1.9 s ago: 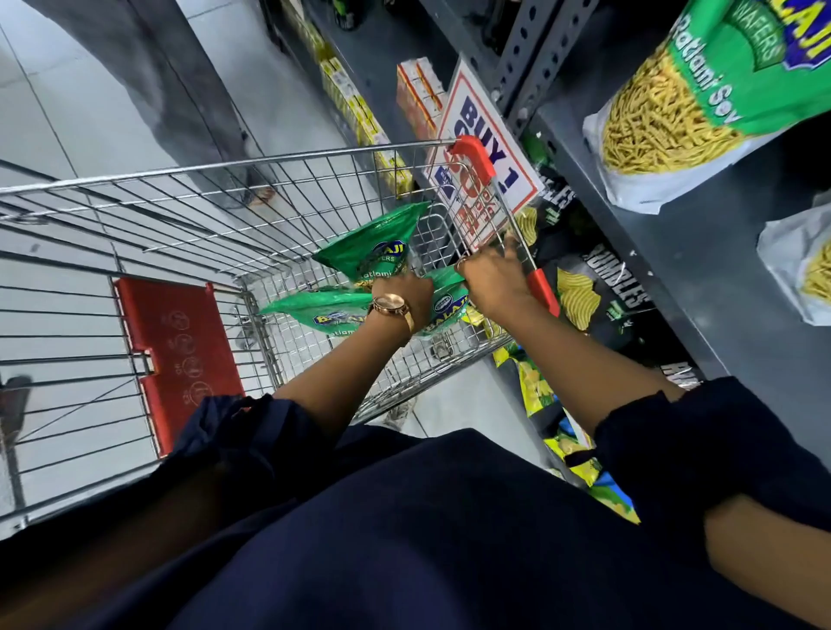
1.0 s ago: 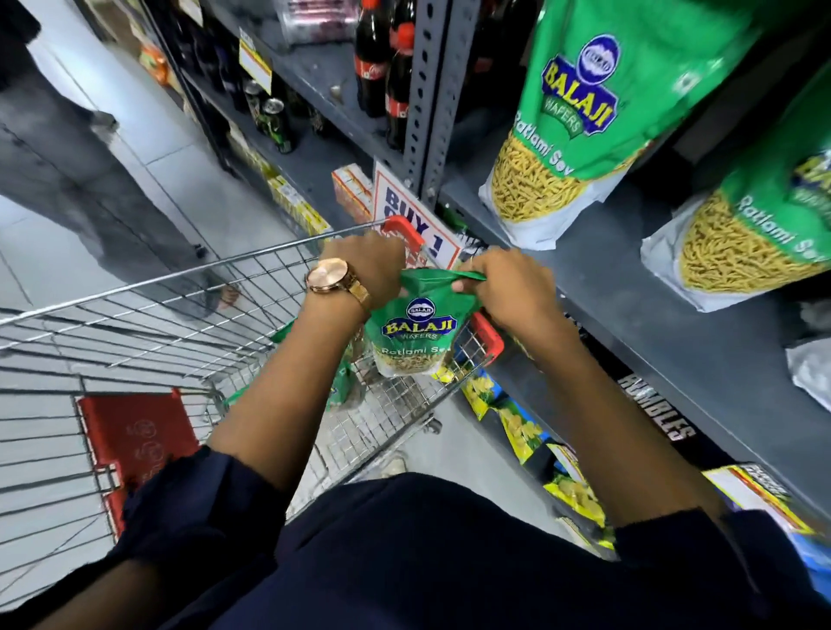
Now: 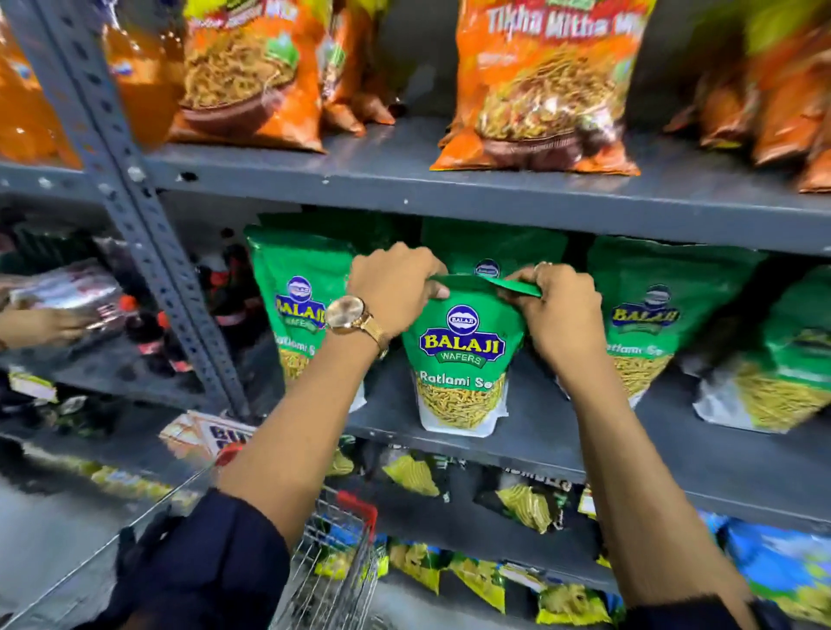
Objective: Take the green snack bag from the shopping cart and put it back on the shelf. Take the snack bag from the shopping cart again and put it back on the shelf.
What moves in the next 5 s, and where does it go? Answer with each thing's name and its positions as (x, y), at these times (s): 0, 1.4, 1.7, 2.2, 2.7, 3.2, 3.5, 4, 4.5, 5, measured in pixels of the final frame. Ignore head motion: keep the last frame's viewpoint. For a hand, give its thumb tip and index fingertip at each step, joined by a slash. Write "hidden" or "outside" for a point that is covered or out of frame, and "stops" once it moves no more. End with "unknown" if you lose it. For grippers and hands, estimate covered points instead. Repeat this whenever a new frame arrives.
green Balaji Ratlami Sev bag: (462, 351) (467, 330) stops
green Balaji Ratlami Sev bag: outside outside outside outside outside (203, 604) (286, 485) (606, 393) (680, 372) (686, 368)
left hand: (450, 287)/(447, 271) (191, 575)/(173, 543) outside outside outside outside/(164, 617) (261, 499)/(248, 472) (578, 397)/(531, 397) (637, 369)/(606, 377) (614, 384)/(595, 373)
right hand: (504, 291)/(503, 276) (222, 528)/(228, 498) outside outside outside (255, 581)/(292, 581) (342, 454)/(355, 458) (641, 387)/(657, 401) (701, 364)/(749, 384) (703, 340)/(743, 316)

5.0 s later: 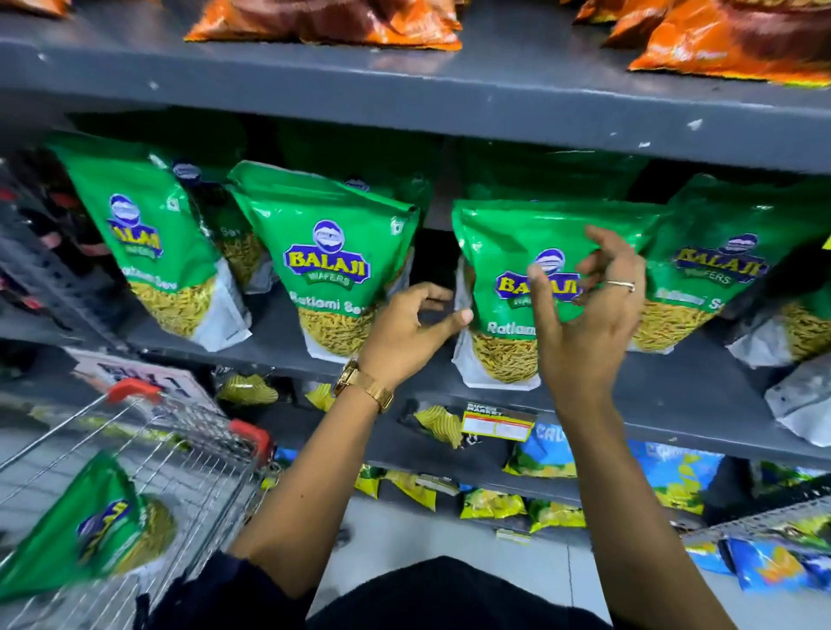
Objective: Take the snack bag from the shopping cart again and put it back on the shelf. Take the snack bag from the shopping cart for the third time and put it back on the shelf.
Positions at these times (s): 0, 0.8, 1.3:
left hand: (469, 310)/(459, 299) (31, 590)/outside (95, 588)/(61, 600)
right hand: (541, 261)/(589, 234) (138, 513)/(146, 502) (135, 500)/(118, 496)

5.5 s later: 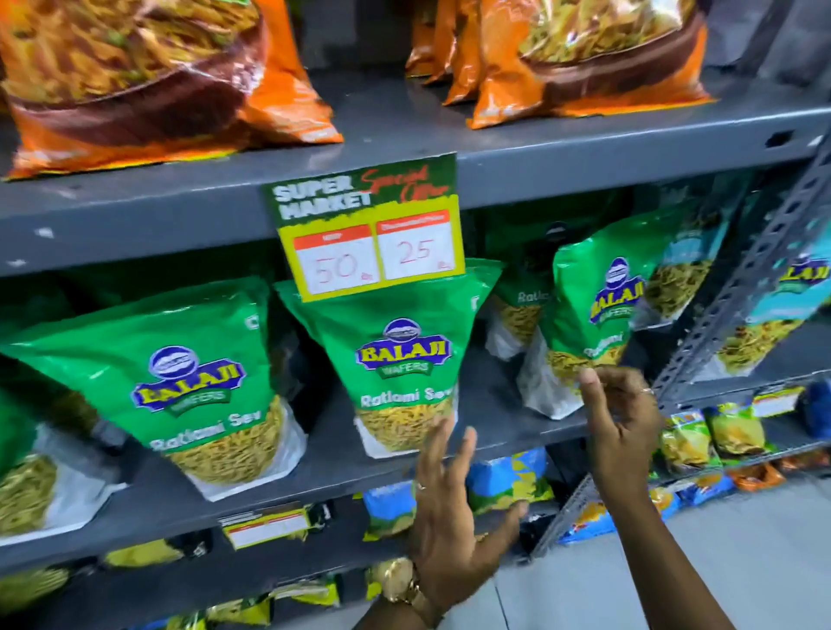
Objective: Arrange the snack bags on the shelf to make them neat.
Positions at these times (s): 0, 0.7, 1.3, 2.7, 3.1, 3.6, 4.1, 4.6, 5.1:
green Balaji Ratlami Sev bag: (188, 390) (188, 390) (188, 390) (188, 390) (188, 390) (188, 390) (188, 390) (205, 384) (199, 381)
green Balaji Ratlami Sev bag: (400, 356) (400, 356) (400, 356) (403, 356) (417, 350) (411, 353) stops
green Balaji Ratlami Sev bag: (600, 309) (591, 300) (582, 301) (579, 325) stops
left hand: (522, 497)/(468, 420) (617, 385)/(516, 329) (580, 402)/(547, 335) (379, 391)/(327, 377) (399, 378)/(400, 365) (388, 378)/(389, 362) (151, 468)/(121, 453) (169, 420)/(201, 408) (170, 414)/(212, 410)
right hand: (592, 371)/(589, 373) (618, 317)/(576, 318) (618, 322)/(593, 313) (447, 380)/(452, 347) (442, 361)/(428, 362) (444, 365)/(427, 367) (253, 463)/(277, 418) (193, 424)/(240, 398) (201, 411)/(235, 393)

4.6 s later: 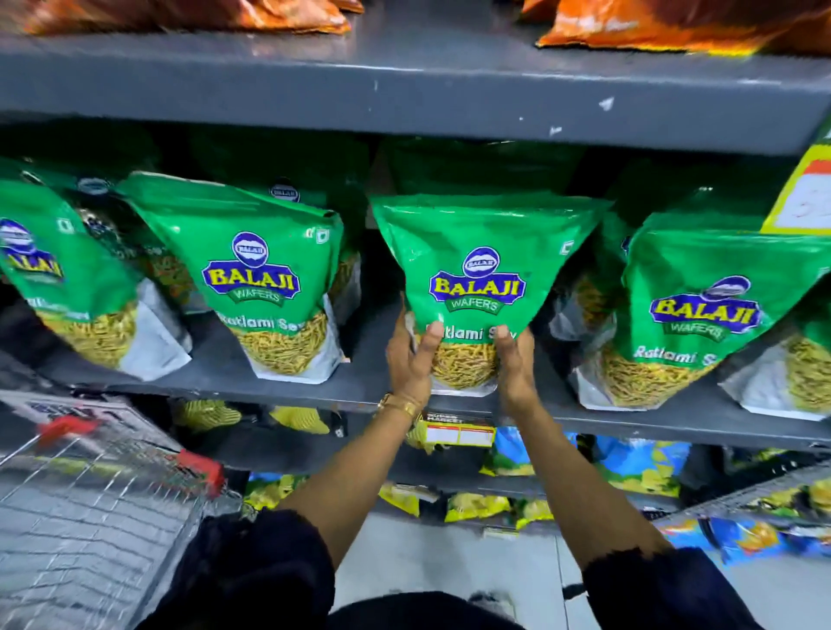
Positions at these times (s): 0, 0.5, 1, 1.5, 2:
left hand: (445, 315)/(428, 312) (445, 309)/(440, 316) (364, 345)/(366, 325) (208, 297)/(217, 281) (216, 284)/(256, 278)
right hand: (475, 323)/(479, 313) (484, 315)/(481, 307) (435, 421)/(446, 355) (276, 297)/(350, 287) (272, 309)/(310, 290)

